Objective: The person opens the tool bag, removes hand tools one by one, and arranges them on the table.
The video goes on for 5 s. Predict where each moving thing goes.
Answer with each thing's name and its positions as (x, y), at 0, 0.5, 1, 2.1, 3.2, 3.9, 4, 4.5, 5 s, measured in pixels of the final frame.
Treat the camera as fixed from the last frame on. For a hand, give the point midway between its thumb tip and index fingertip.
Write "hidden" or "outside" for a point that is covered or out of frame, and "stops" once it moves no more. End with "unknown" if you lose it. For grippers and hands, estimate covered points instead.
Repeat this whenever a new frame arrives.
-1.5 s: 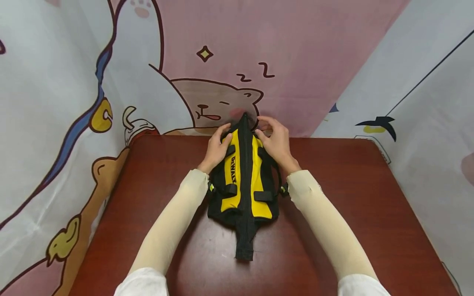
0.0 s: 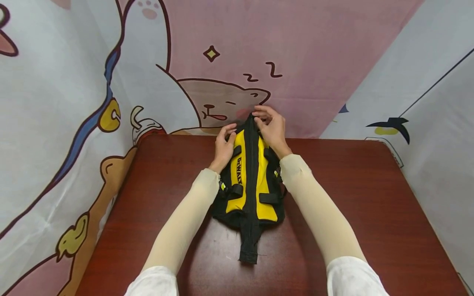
left hand: (240, 128) (238, 127) (237, 126) (236, 126) (236, 126) (236, 126) (236, 126) (243, 122) (252, 132)
right hand: (260, 112) (261, 110) (261, 113) (261, 148) (261, 202) (256, 234) (256, 231) (271, 185) (264, 170)

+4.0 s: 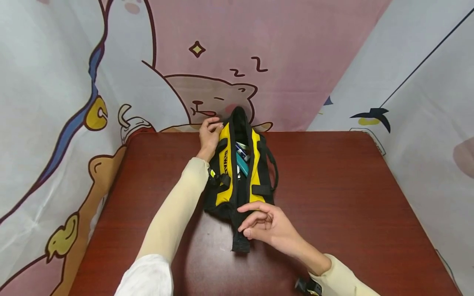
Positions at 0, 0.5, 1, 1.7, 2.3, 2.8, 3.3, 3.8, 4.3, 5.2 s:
left hand: (225, 121) (232, 117) (241, 127) (234, 137) (223, 144) (213, 144) (216, 152) (222, 157) stops
right hand: (247, 221) (260, 177) (253, 163) (266, 167) (279, 168) (288, 170) (284, 168) (280, 162) (277, 141) (242, 141)

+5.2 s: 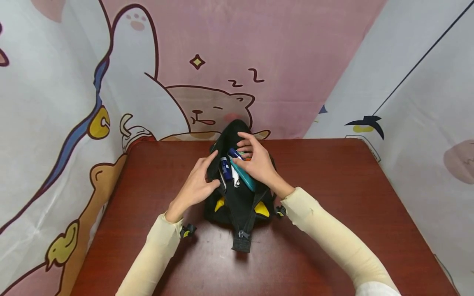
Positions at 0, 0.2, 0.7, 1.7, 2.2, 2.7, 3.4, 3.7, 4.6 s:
teal utility knife: (244, 176) (244, 176) (244, 176) (240, 169) (238, 170) (237, 171) (237, 167) (237, 164) (247, 157)
right hand: (241, 147) (240, 152) (241, 160) (242, 166) (243, 168) (242, 168) (240, 165) (239, 162) (251, 149)

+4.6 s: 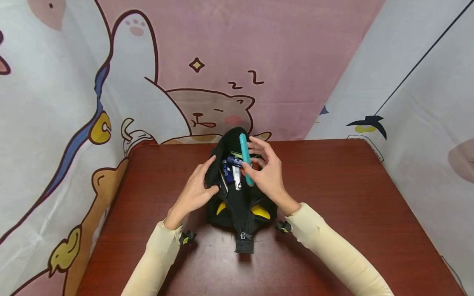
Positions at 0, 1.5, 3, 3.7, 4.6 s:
teal utility knife: (247, 160) (287, 177) (287, 185) (288, 186) (285, 183)
right hand: (251, 151) (293, 166) (289, 175) (290, 173) (271, 141)

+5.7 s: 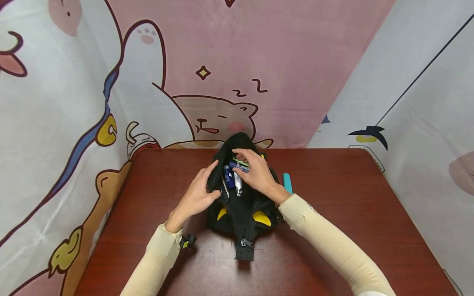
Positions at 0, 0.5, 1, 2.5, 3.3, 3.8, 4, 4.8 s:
blue glue stick: (238, 167) (236, 167) (236, 167) (239, 170) (242, 164) (260, 160) (269, 160) (292, 169)
right hand: (238, 160) (236, 166) (239, 168) (242, 170) (248, 165) (268, 162) (277, 161) (301, 170)

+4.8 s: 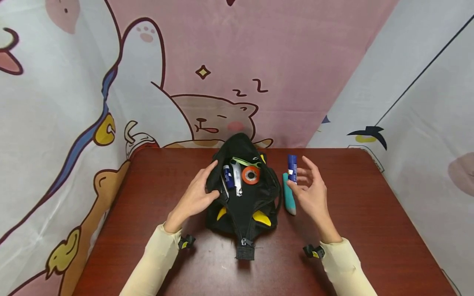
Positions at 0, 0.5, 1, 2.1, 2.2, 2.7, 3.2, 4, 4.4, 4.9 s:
blue glue stick: (293, 169) (299, 178) (299, 185) (296, 190) stops
right hand: (301, 170) (309, 177) (308, 183) (304, 189) (304, 189) (306, 183) (299, 163) (276, 149) (264, 148) (243, 141)

